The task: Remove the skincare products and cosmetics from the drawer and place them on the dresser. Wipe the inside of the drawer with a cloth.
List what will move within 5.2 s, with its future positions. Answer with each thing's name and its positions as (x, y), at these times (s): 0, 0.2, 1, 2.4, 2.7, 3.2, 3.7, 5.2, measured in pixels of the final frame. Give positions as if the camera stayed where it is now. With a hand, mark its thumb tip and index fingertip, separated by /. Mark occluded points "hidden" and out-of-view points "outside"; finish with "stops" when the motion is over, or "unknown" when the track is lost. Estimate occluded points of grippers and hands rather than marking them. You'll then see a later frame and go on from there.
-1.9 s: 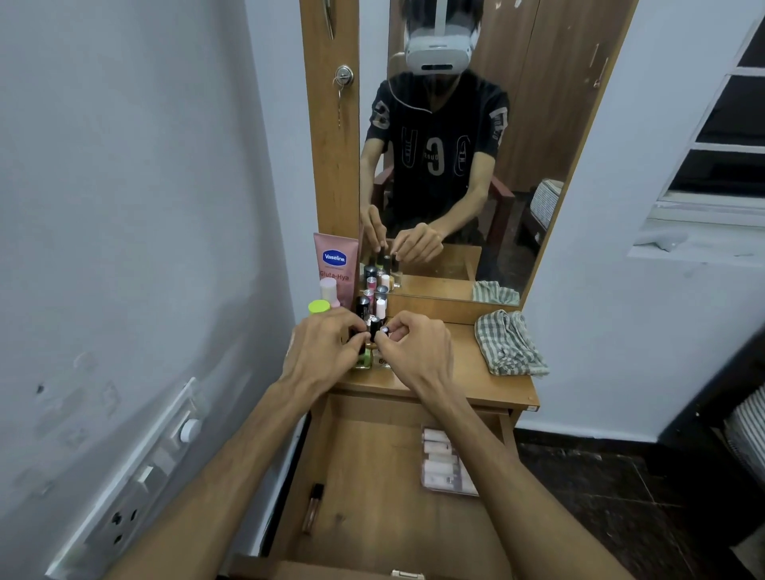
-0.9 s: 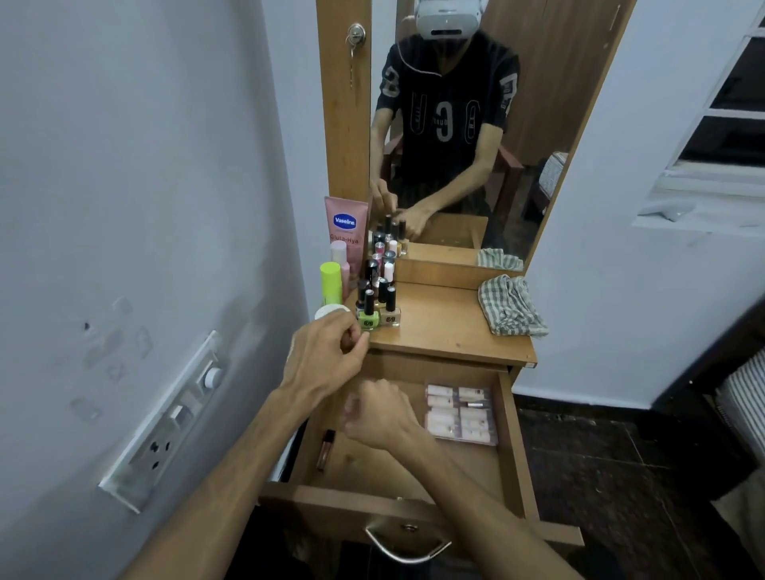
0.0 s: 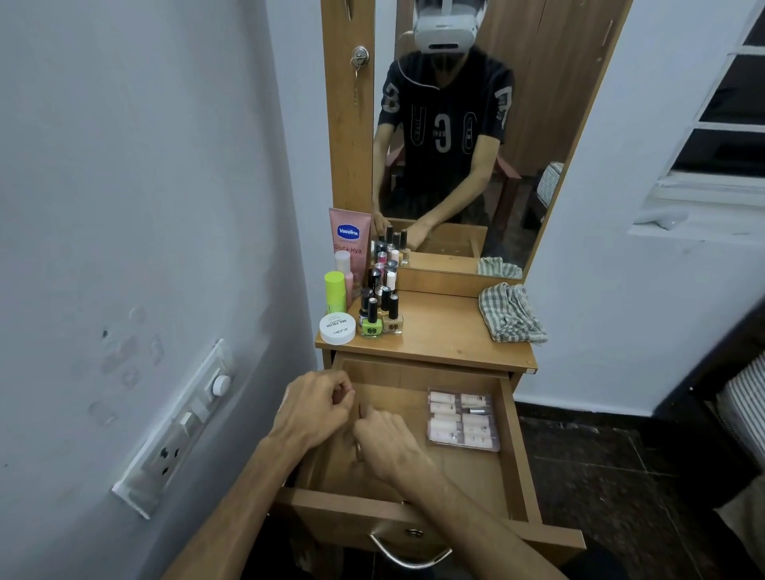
brown lip gloss tube with black cap: (360, 431) (362, 438) (389, 321) (389, 327) stops
clear box of pink press-on nails: (461, 420) (461, 420) (461, 420) (464, 410) (464, 421) (458, 376) (456, 331) (443, 318)
green and white checked cloth: (510, 313) (510, 313) (510, 313) (510, 313) (510, 313) (510, 313) (510, 313) (510, 345)
left hand: (351, 393)/(350, 398) (351, 391)/(351, 394) (371, 356)/(376, 352) (451, 422)/(443, 422) (433, 416)/(435, 413) (424, 378)/(420, 365) (434, 331)/(426, 324) (423, 394)/(436, 386)
right hand: (362, 446)/(360, 434) (364, 438)/(368, 428) (388, 328)/(390, 328) (473, 425)/(475, 430) (493, 417)/(493, 419) (490, 383)/(495, 373) (463, 342)/(474, 328) (508, 346)/(520, 367)

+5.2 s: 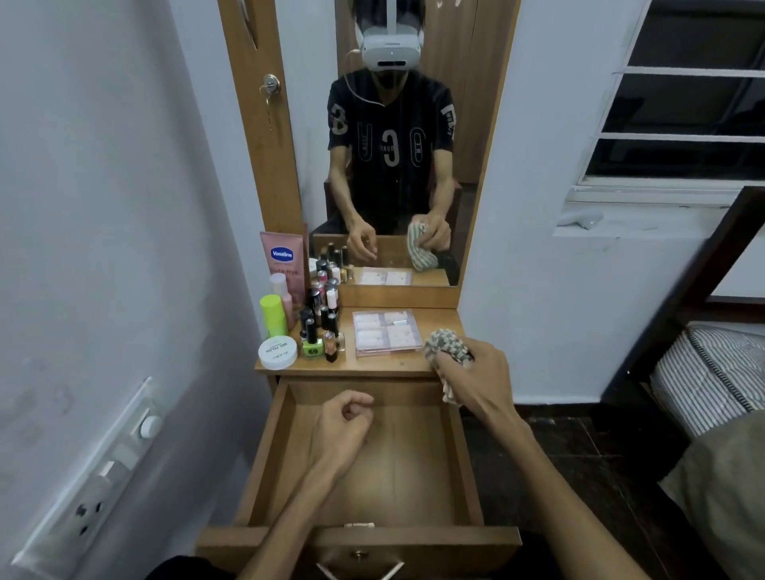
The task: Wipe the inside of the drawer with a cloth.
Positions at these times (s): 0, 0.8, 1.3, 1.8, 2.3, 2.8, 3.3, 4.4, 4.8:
green and white checked cloth: (446, 353) (420, 418) (426, 388) (383, 392) (299, 393) (286, 499) (315, 498) (327, 426) (414, 418)
left hand: (366, 411)/(377, 402) (393, 407)/(390, 406) (285, 424)/(286, 404) (284, 427)/(281, 395) (277, 414)/(277, 398) (273, 417)/(275, 404) (278, 425)/(271, 403) (284, 428)/(291, 417) (298, 437)/(310, 432)
right hand: (442, 354)/(454, 374) (403, 419)/(412, 412) (426, 401)/(441, 390) (372, 405)/(386, 392) (284, 408)/(301, 399) (288, 521)/(287, 507) (337, 499)/(323, 502) (339, 444)/(322, 429) (412, 423)/(422, 416)

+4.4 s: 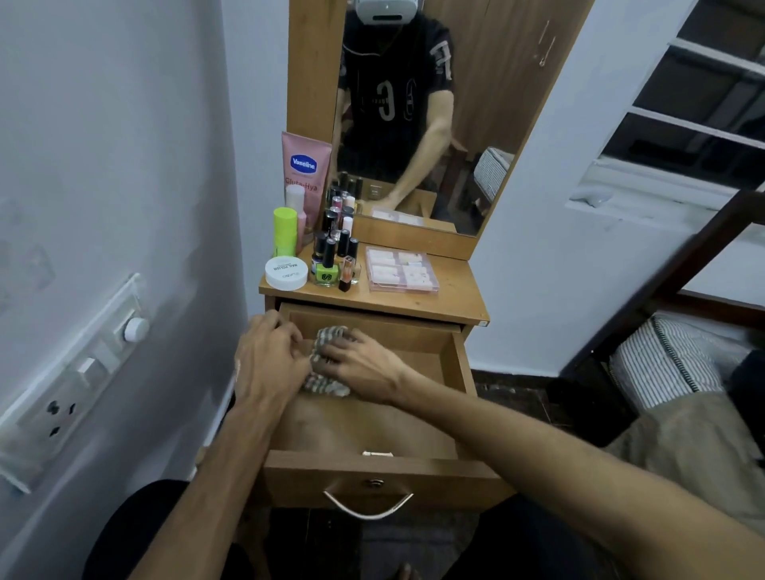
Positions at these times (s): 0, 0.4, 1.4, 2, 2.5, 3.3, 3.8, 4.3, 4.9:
green and white checked cloth: (327, 361) (416, 364) (403, 375) (317, 378) (395, 397) (297, 424) (375, 345) (279, 319) (262, 421)
left hand: (289, 354)/(297, 345) (306, 364)/(318, 361) (299, 350)/(318, 348) (300, 349)/(314, 344) (299, 354)/(315, 349) (299, 350)/(316, 349) (284, 331)/(303, 321) (252, 344)/(268, 336) (250, 358)/(263, 354)
right hand: (341, 379)/(323, 363) (418, 367)/(425, 362) (414, 377)/(420, 369) (309, 386)/(306, 372) (402, 396)/(390, 387) (310, 425)/(317, 436) (386, 332)/(378, 342) (292, 335)/(286, 306) (277, 420)/(278, 430)

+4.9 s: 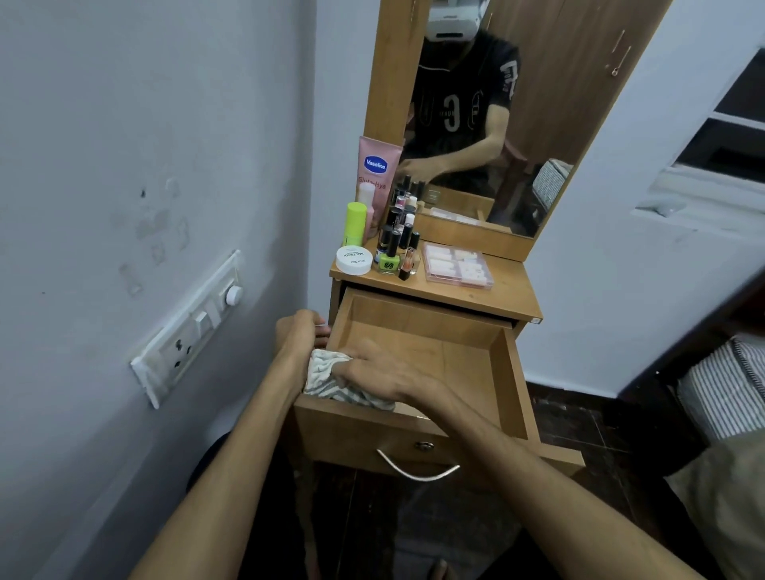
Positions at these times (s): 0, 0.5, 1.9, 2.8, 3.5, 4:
green and white checked cloth: (330, 375) (364, 403) (388, 310) (510, 377) (565, 431) (306, 428)
left hand: (320, 325)/(330, 324) (341, 332)/(344, 327) (374, 366)/(371, 365) (369, 371)/(378, 373) (368, 354)/(381, 361) (350, 365)/(366, 365)
right hand: (342, 377)/(343, 384) (380, 391)/(363, 399) (384, 321)/(380, 316) (524, 373)/(525, 380) (566, 424)/(574, 434) (327, 457)/(315, 417)

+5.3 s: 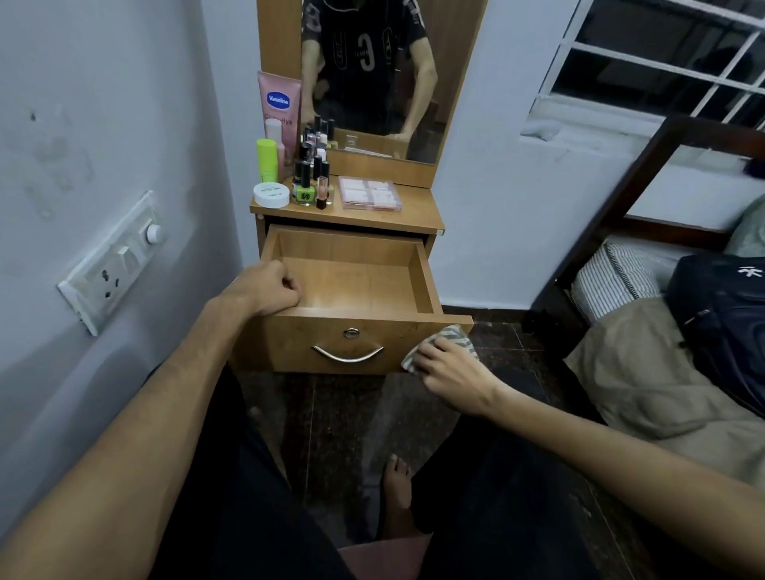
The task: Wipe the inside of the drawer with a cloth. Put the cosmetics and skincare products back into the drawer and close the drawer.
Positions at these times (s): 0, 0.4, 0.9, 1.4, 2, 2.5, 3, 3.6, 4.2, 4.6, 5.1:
clear box of pink press-on nails: (368, 194) (368, 194) (368, 194) (368, 194) (368, 194) (368, 194) (368, 194) (370, 210) (336, 259) (362, 266) (377, 273)
green and white checked cloth: (438, 346) (363, 334) (429, 336) (430, 247) (449, 190) (415, 197) (415, 188) stops
left hand: (293, 297)/(302, 301) (292, 294)/(302, 300) (291, 296)/(303, 301) (313, 287)/(318, 289) (338, 291)/(340, 295) (339, 292)/(337, 295) (340, 287)/(341, 290) (340, 281)/(340, 285) (293, 252)/(301, 253) (325, 278)/(320, 259) (331, 289)/(327, 276)
right hand: (435, 380)/(436, 375) (360, 365)/(352, 353) (430, 364)/(418, 350) (445, 247)/(432, 250) (459, 188)/(459, 185) (429, 197)/(433, 189) (384, 187)/(381, 182) (378, 237)/(373, 213) (348, 267)/(342, 253) (380, 290)/(375, 277) (380, 287)/(363, 258)

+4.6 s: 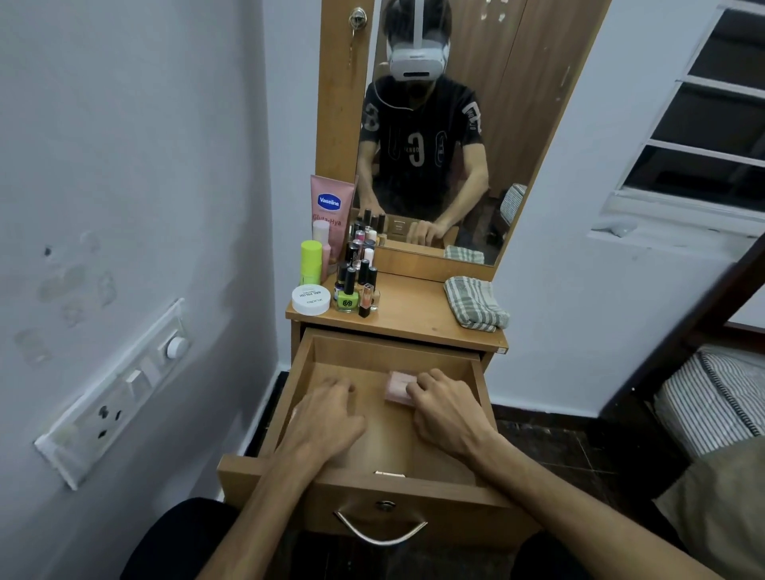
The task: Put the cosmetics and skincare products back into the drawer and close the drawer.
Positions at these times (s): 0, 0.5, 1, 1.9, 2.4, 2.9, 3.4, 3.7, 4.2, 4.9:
green nail polish bottle: (347, 298) (347, 298) (347, 298) (357, 300) (353, 303) (346, 353) (325, 383) (321, 379) (321, 376) (332, 386)
brown lip gloss tube with black cap: (366, 301) (366, 301) (366, 301) (365, 302) (371, 304) (374, 350) (339, 369) (325, 356) (320, 349) (319, 344)
clear box of pink press-on nails: (406, 389) (423, 400) stops
left hand: (361, 410)/(357, 380) (367, 422)/(364, 398) (363, 418)/(363, 411) (357, 282)/(354, 262) (352, 286)/(349, 277) (341, 330)/(341, 324) (324, 376)/(328, 371) (320, 381)/(326, 372) (323, 376)/(328, 366) (327, 371)/(333, 361)
right hand: (426, 422)/(421, 404) (426, 416)/(407, 375) (417, 401)/(419, 377) (359, 282)/(379, 283) (361, 292)/(378, 290) (371, 344)/(375, 339) (349, 366)/(337, 362) (326, 366)/(322, 360) (337, 360)/(324, 362) (379, 274)/(395, 265)

